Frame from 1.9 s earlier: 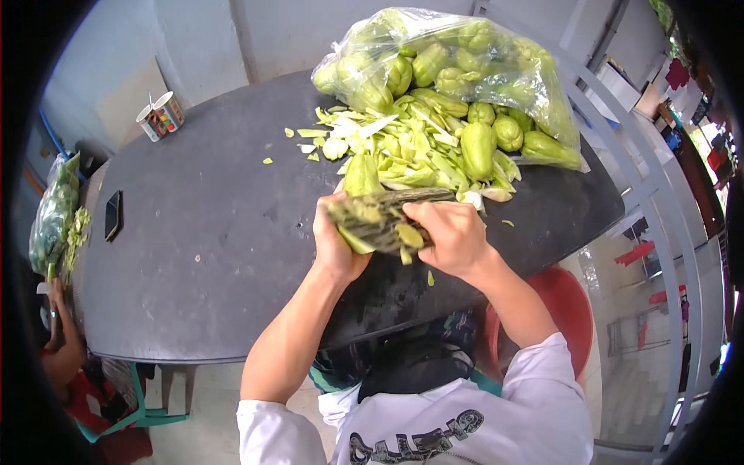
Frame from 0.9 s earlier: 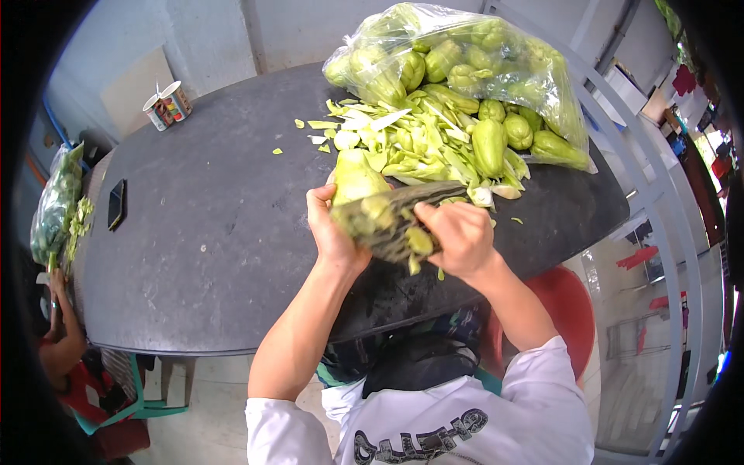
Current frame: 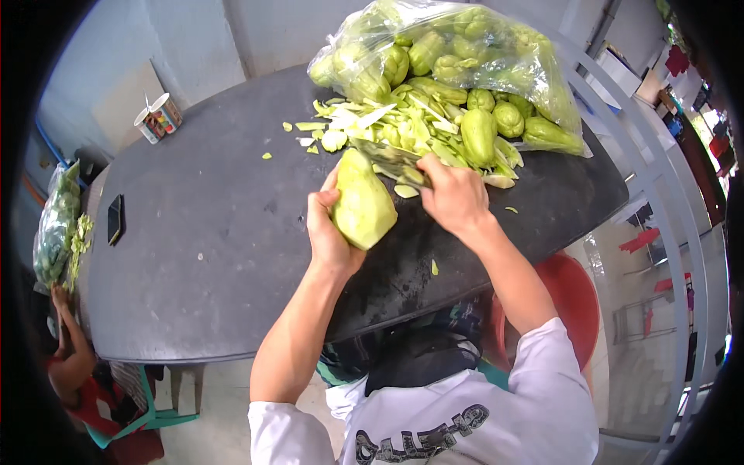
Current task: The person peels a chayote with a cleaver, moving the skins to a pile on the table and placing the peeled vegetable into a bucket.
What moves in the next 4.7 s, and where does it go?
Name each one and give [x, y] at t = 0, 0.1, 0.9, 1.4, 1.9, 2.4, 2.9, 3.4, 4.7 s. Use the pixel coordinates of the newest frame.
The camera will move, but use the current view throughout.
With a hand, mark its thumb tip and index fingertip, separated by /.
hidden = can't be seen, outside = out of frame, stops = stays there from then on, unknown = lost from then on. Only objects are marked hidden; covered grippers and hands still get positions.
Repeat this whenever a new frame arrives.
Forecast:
pale green chayote: [363, 202] [362, 206] [348, 191] [337, 195] [342, 192] [341, 186] [333, 193] [338, 196] [328, 188]
cleaver with striped blade: [393, 164] [389, 191] [377, 204] [363, 228] [371, 231] [365, 211] [358, 234] [352, 249] [359, 226]
left hand: [326, 190]/[355, 161] [331, 190]/[354, 157] [322, 188]/[351, 160] [302, 179]/[344, 162] [310, 181]/[359, 168] [314, 188]/[348, 164] [299, 178]/[342, 165] [305, 181]/[349, 172] [300, 175]/[336, 160]
right hand: [420, 201]/[418, 180] [421, 206]/[418, 186] [414, 216]/[407, 191] [392, 230]/[390, 205] [402, 241]/[398, 210] [407, 207]/[403, 189] [395, 237]/[388, 210] [391, 238]/[383, 222] [395, 236]/[390, 207]

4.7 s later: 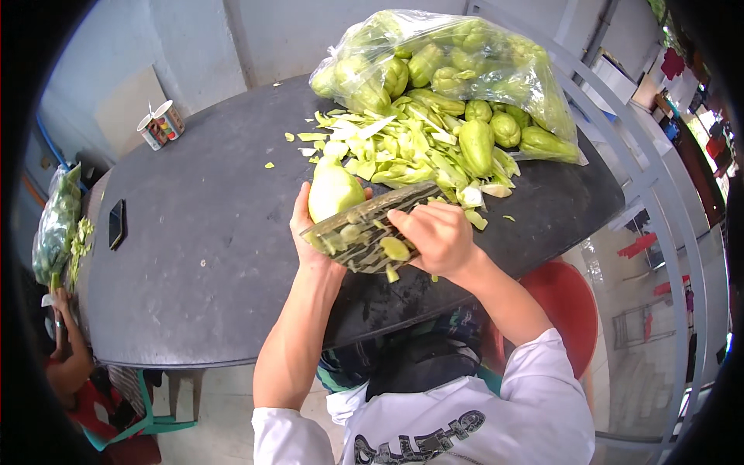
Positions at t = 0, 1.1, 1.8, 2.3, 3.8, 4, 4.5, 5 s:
cleaver with striped blade: [365, 232] [368, 228] [358, 231] [377, 205] [355, 232] [359, 221] [375, 190] [361, 222]
left hand: [308, 181]/[343, 168] [320, 184]/[353, 174] [299, 186]/[339, 176] [315, 179]/[349, 170] [292, 183]/[337, 177] [297, 183]/[336, 174] [304, 180]/[340, 158] [310, 183]/[353, 166]
right hand: [399, 242]/[395, 214] [405, 228]/[398, 207] [387, 231]/[386, 209] [404, 218]/[399, 196] [387, 230]/[383, 210] [390, 224]/[389, 206] [408, 213]/[402, 191] [399, 230]/[400, 217]

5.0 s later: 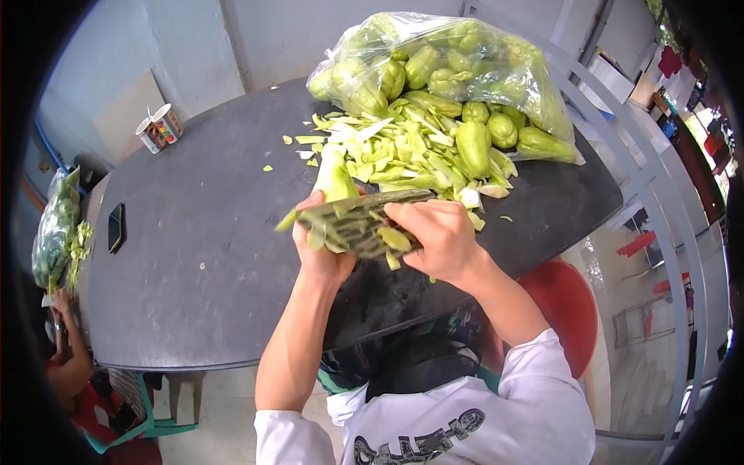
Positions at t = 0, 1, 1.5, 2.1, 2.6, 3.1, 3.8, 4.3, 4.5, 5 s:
pale green chayote: [336, 186] [323, 201] [328, 203] [334, 200] [323, 204] [327, 201] [331, 200] [321, 206] [322, 199] [316, 204]
cleaver with striped blade: [358, 224] [354, 236] [372, 194] [360, 211] [365, 212] [351, 243] [368, 216] [363, 198] [343, 244] [359, 210]
left hand: [307, 187]/[349, 169] [294, 184]/[340, 184] [296, 187]/[330, 168] [301, 196]/[337, 176] [292, 187]/[329, 174] [297, 188]/[339, 181] [300, 192]/[336, 175] [291, 188]/[325, 171] [293, 192]/[335, 177] [289, 191]/[324, 176]
right hand: [396, 233]/[397, 219] [390, 230]/[382, 215] [403, 214]/[398, 191] [397, 219]/[395, 203] [396, 226]/[394, 205] [383, 239]/[379, 222] [403, 231]/[396, 205] [396, 212]/[394, 196] [379, 243]/[372, 221] [389, 223]/[388, 198]

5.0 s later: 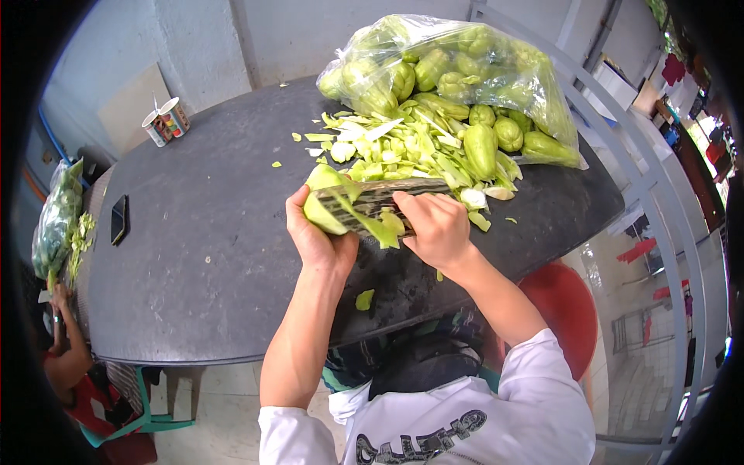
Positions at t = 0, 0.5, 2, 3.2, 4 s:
cleaver with striped blade: [370, 207] [380, 190] [370, 211] [378, 179] [372, 196]
right hand: [398, 220]/[399, 195] [413, 215]/[408, 194] [400, 225]/[397, 198] [409, 199]/[412, 185] [410, 219]/[401, 193]

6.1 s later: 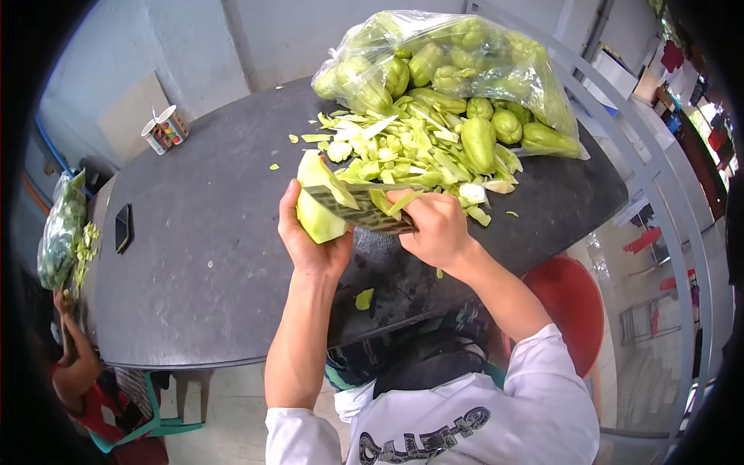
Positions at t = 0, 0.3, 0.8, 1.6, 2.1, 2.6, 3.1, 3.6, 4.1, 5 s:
pale green chayote: [320, 201] [333, 205] [321, 198] [316, 199] [328, 204] [333, 207] [325, 200] [323, 199] [345, 198] [342, 205]
cleaver with striped blade: [363, 207] [370, 184] [371, 180] [361, 206] [367, 207] [364, 204] [383, 172] [391, 138] [387, 178] [384, 174]
left hand: [290, 180]/[326, 159] [303, 181]/[343, 165] [288, 187]/[325, 169] [286, 185]/[322, 169] [299, 187]/[330, 164] [294, 188]/[330, 164] [294, 183]/[334, 168] [306, 183]/[323, 172] [368, 204]/[335, 160] [363, 227]/[341, 180]
right hand: [400, 220]/[392, 197] [399, 204]/[400, 188] [401, 197]/[403, 185] [386, 217]/[386, 196] [402, 215]/[394, 195] [398, 217]/[394, 199] [408, 195]/[409, 178] [435, 157]/[431, 152] [413, 185]/[413, 160] [417, 189]/[412, 176]

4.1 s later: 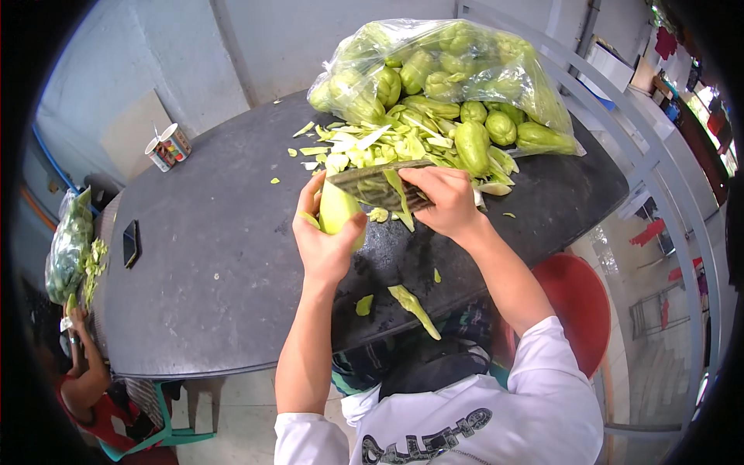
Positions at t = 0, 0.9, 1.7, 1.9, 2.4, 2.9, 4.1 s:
pale green chayote: [339, 209] [336, 216] [338, 220] [332, 211] [372, 236] [354, 222] [324, 222]
cleaver with striped blade: [379, 187] [377, 183] [383, 185] [384, 186] [397, 177] [396, 187] [384, 193]
left hand: [361, 214]/[328, 173] [358, 236]/[334, 192] [357, 237]/[333, 193] [349, 224]/[323, 185] [372, 253]/[392, 197] [359, 242]/[363, 176] [335, 243]/[311, 173]
right hand: [405, 193]/[402, 168] [410, 196]/[404, 184] [415, 195]/[410, 180] [416, 195]/[412, 178] [428, 188]/[424, 170] [430, 188]/[420, 167] [420, 201]/[405, 179]

